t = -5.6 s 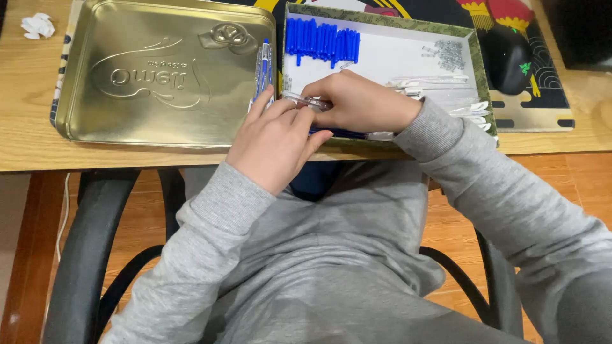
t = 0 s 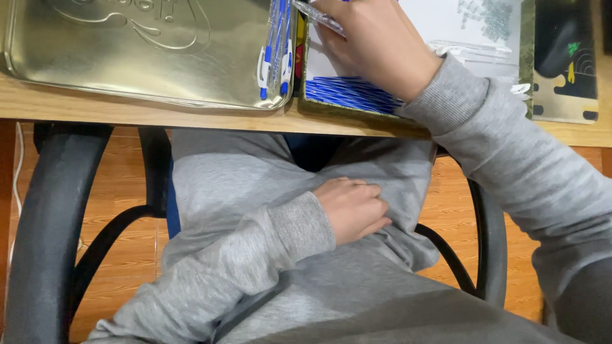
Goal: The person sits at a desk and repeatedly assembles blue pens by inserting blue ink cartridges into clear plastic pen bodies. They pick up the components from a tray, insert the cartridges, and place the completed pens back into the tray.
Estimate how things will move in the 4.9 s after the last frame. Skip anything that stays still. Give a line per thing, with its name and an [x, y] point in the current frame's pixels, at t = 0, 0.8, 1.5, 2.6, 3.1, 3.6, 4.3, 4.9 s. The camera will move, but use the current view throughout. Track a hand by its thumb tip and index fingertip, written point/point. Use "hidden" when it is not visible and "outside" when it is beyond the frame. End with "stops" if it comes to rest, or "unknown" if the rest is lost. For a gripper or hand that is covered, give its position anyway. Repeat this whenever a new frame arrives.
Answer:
clear pen barrel with white clip: [321, 18] outside hidden hidden [391, 27] [404, 30] [432, 37] outside
thin metal pick tool: hidden hidden hidden hidden hidden hidden [406, 74] [353, 4]
left hand: [389, 223]/[365, 217] [390, 232]/[362, 225] [390, 231]/[358, 223] [383, 228]/[356, 224] [383, 226]/[356, 222] [418, 222]/[409, 221] [385, 50]/[385, 37] [305, 7]/[308, 8]
right hand: [328, 31]/[329, 21] [382, 32]/[378, 26] [455, 4]/[457, 1] unknown

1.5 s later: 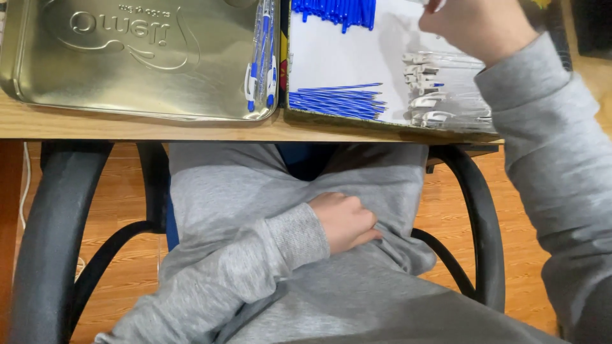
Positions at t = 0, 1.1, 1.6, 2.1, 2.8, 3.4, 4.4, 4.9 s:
clear pen barrel with white clip: hidden hidden [369, 43] [379, 46] [399, 50] [444, 12] hidden hidden
thin metal pick tool: hidden hidden hidden hidden [380, 85] [323, 25] [395, 72] [452, 97]
left hand: [382, 236]/[352, 230] [376, 234]/[350, 231] [376, 231]/[350, 229] [405, 224]/[398, 224] [358, 64]/[357, 52] [280, 30]/[283, 31] [362, 65]/[361, 69] [245, 25]/[236, 2]

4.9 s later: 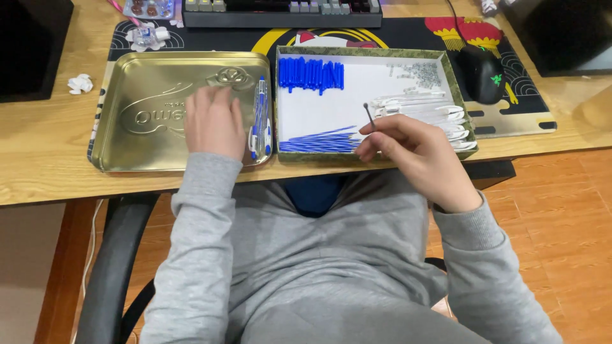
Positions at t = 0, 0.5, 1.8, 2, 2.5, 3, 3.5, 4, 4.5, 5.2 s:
thin metal pick tool: [371, 121] [378, 137] [425, 135] [424, 132] [404, 143] [397, 151] [391, 148] [404, 138] [407, 140] [404, 145]
clear pen with white clip: [256, 126] hidden [382, 133] [379, 147] [356, 141] [352, 142] [350, 144] [358, 162] [370, 154] [363, 168]
blue pen plunger: hidden hidden hidden [347, 161] [325, 111] [318, 114] [318, 119] [356, 128] [377, 138] [367, 133]
left hand: [241, 102]/[235, 89] [264, 117]/[257, 104] [371, 150]/[376, 123] [385, 151]/[381, 137] [369, 136]/[358, 129] [362, 137]/[353, 134] [360, 137]/[352, 127] [373, 153]/[361, 141] [380, 163]/[367, 155] [379, 161]/[370, 151]
right hand: [373, 137]/[363, 137] [376, 145]/[366, 144] [403, 129]/[396, 119] [407, 126]/[400, 115] [389, 138]/[384, 128] [379, 145]/[368, 136] [374, 144]/[365, 136] [404, 129]/[379, 121] [384, 136]/[373, 129] [397, 133]/[375, 120]

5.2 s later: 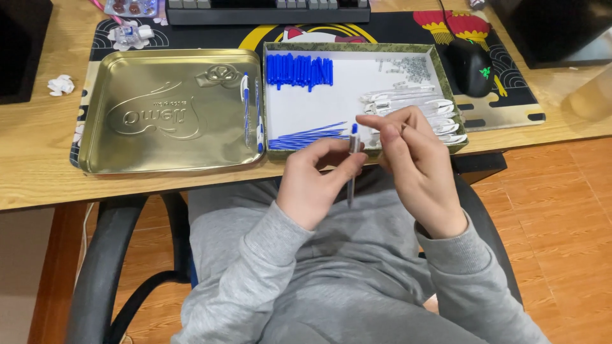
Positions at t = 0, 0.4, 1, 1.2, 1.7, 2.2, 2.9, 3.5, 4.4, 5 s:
thin metal pick tool: [392, 141] [390, 144] [382, 150] [382, 149] [374, 147] [389, 132] [429, 140] [425, 140] [404, 148] hidden
clear pen with white clip: [353, 164] [354, 156] [343, 148] [338, 146] [335, 141] [333, 152] [349, 158] [344, 160] [326, 152] [270, 125]
blue pen plunger: [355, 129] [320, 119] [306, 117] [305, 119] [308, 120] [331, 120] [379, 136] [386, 145] [366, 142] [321, 50]
left hand: [368, 158]/[359, 148] [351, 140]/[346, 136] [338, 137]/[332, 131] [338, 137]/[331, 129] [330, 138]/[321, 129] [348, 143]/[333, 132] [370, 162]/[352, 152] [371, 156]/[372, 154] [341, 150]/[344, 150] [286, 113]/[294, 100]
right hand: [384, 128]/[362, 116] [382, 132]/[357, 133] [378, 136]/[347, 141] [378, 135]/[346, 139] [369, 135]/[342, 134] [392, 119]/[357, 133] [393, 124]/[379, 120] [401, 122]/[382, 130] [373, 129]/[361, 133] [313, 58]/[319, 55]

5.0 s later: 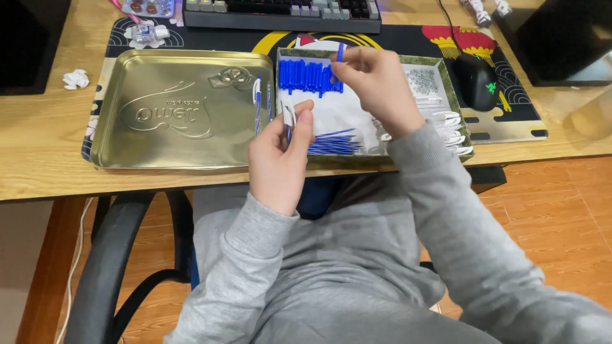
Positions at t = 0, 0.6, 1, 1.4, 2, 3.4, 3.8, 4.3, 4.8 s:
clear pen with white clip: [289, 127] [282, 122] [285, 114] [303, 115] [374, 48] [464, 40] [443, 61] [433, 65] [447, 71]
blue pen plunger: [339, 57] [295, 62] hidden hidden hidden hidden hidden hidden hidden
blue ink cartridge: hidden hidden hidden [307, 117] [343, 108] [314, 130] hidden hidden hidden
left hand: [307, 116]/[312, 104] [296, 109]/[298, 95] [292, 109]/[303, 100] [269, 101]/[269, 89] [329, 134]/[336, 129] [298, 128]/[295, 128] [318, 139]/[308, 132] [332, 163]/[321, 152] [330, 166]/[325, 144]
right hand: [332, 64]/[337, 62] [290, 62]/[302, 54] [311, 70]/[312, 98] [328, 134]/[314, 109] [390, 14]/[397, 37] [438, 61]/[442, 72] [437, 80]/[448, 87] [433, 85]/[450, 88] [455, 75]/[440, 74]

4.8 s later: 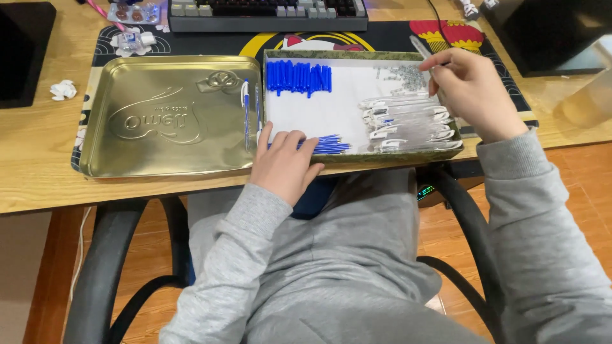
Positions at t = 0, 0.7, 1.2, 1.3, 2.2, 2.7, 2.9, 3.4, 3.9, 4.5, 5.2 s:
thin metal pick tool: hidden hidden hidden hidden [438, 114] [414, 134] [401, 142] [382, 150] [375, 155] [372, 156] [378, 160]
clear pen with white clip: [429, 65] [422, 114] [413, 124] [411, 122] hidden hidden hidden hidden hidden hidden hidden
clear pen with white clip and blue plunger: [246, 114] [246, 114] [246, 114] [246, 114] [238, 59] [234, 76] [321, 113] [340, 126] [319, 137] [326, 136] [336, 160]
left hand: [320, 165]/[314, 143] [317, 164]/[310, 141] [326, 160]/[314, 131] [307, 144]/[300, 120] [233, 108]/[230, 86] [242, 123]/[228, 81] [304, 130]/[308, 116] [333, 145]/[333, 129] [338, 147]/[335, 131] [324, 136]/[329, 131] [331, 142]/[327, 129]
right hand: [438, 69]/[423, 68] [418, 122]/[419, 116] [416, 132]/[416, 119] [419, 128]/[419, 115] [444, 95]/[410, 118] [415, 120]/[387, 121] [402, 129]/[377, 129] [377, 143]/[358, 136] [370, 149]/[352, 133] [366, 152]/[347, 138] [366, 149]/[344, 147]

